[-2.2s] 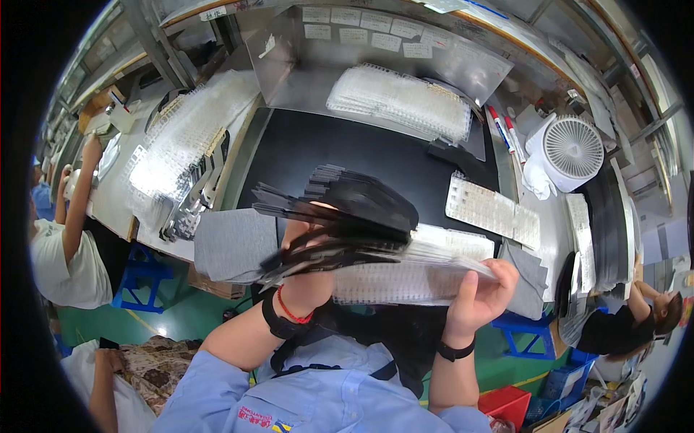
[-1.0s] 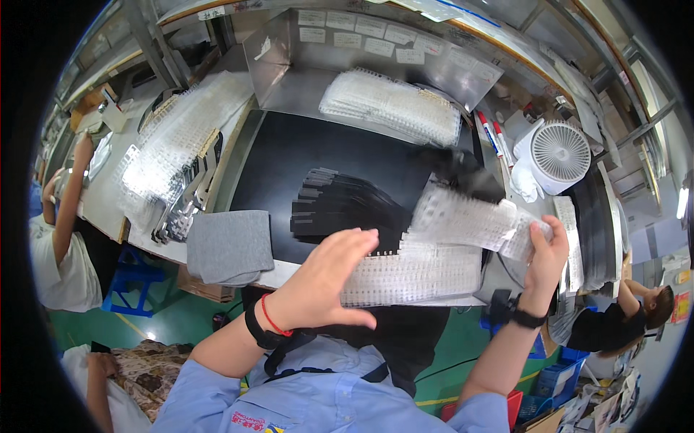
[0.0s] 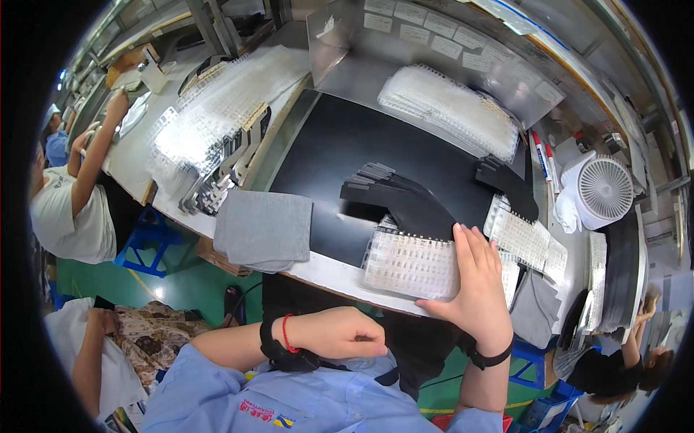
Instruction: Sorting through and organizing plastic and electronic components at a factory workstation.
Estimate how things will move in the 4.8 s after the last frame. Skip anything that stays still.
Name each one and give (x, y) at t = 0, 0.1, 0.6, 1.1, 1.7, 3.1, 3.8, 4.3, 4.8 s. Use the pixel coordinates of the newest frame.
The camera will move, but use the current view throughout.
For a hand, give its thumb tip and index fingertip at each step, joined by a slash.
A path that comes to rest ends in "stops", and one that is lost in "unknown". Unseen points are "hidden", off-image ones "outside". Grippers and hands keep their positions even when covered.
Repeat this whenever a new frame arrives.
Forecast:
large stack of clear keyboard membranes with black tails: (423, 258) (420, 256) (416, 289) (412, 293) (417, 297) (423, 308) (420, 302) (422, 303) (427, 303)
left hand: (381, 349)/(368, 351) (383, 342)/(378, 350) (373, 296)/(397, 334) (388, 323)/(396, 337) (388, 333)/(394, 340) (388, 337)/(395, 334) (384, 333)/(391, 345) (384, 329)/(393, 347) (365, 294)/(393, 329)
right hand: (430, 301)/(461, 228) (430, 298)/(458, 226) (428, 327)/(455, 262) (386, 381)/(388, 363) (435, 334)/(409, 326) (445, 340)/(424, 328) (433, 329)/(404, 339) (430, 329)/(402, 334) (468, 331)/(441, 315)

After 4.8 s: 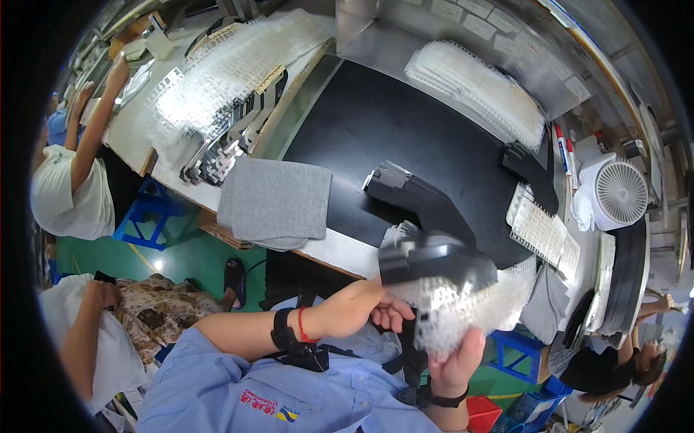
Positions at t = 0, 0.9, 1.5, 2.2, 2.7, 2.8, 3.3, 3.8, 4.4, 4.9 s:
large stack of clear keyboard membranes with black tails: (455, 292) (452, 293) (453, 293) (452, 293) (454, 294) (456, 293) (462, 284) (462, 289) (462, 278) (457, 280)
left hand: (385, 277)/(409, 316) (400, 318)/(400, 330) (399, 301)/(399, 326) (396, 298)/(395, 326) (402, 303)/(398, 324) (404, 309)/(399, 323) (418, 301)/(413, 312) (417, 301)/(411, 313) (402, 303)/(403, 313) (395, 301)/(397, 312)
right hand: (486, 323)/(459, 303) (450, 324)/(435, 307) (458, 315)/(446, 296) (455, 314)/(445, 294) (460, 310)/(450, 290) (459, 312)/(447, 295) (457, 302)/(440, 291) (453, 304)/(435, 296) (435, 310)/(428, 295) (404, 363)/(403, 354)

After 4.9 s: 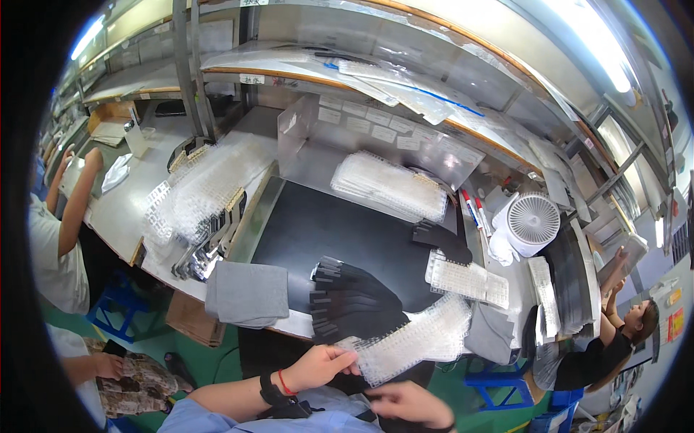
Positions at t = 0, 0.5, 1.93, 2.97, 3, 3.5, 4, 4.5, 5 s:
right hand: (374, 405)/(373, 400) (546, 282)/(532, 257) (397, 357)/(380, 350) (397, 360)/(387, 349) (397, 360)/(387, 349) (399, 359)/(388, 348) (399, 358)/(388, 346) (398, 360)/(397, 343) (398, 360)/(397, 342)

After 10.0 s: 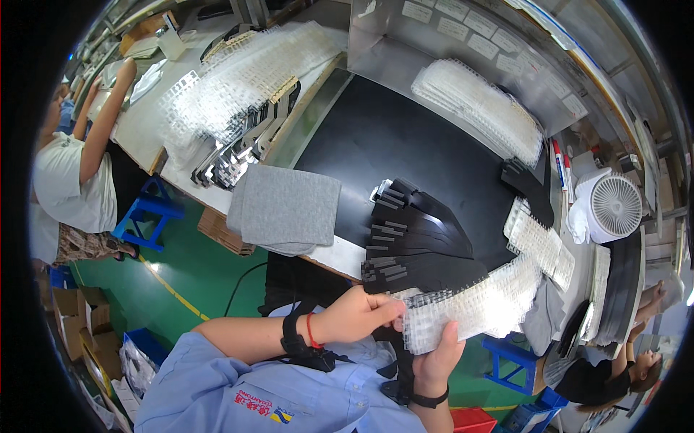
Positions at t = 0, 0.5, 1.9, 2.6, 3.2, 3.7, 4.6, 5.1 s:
large stack of clear keyboard membranes with black tails: (458, 300) (459, 299) (459, 302) (442, 293) (465, 297) (458, 281) stops
left hand: (402, 311)/(401, 324) (400, 310)/(404, 322) (401, 320)/(411, 306) (402, 314)/(401, 324) (409, 321)/(412, 306) (417, 305)/(414, 316) (413, 303)/(414, 313) (417, 307)/(415, 316)

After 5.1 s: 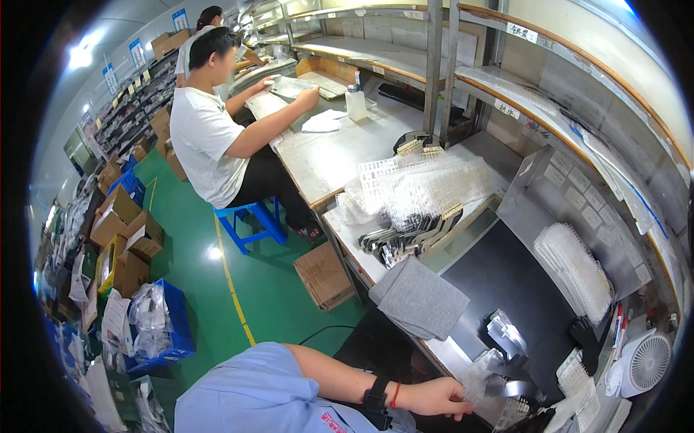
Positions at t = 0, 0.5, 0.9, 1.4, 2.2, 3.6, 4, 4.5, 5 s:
right hand: outside/(501, 432) outside/(500, 432) outside/(486, 424) stops

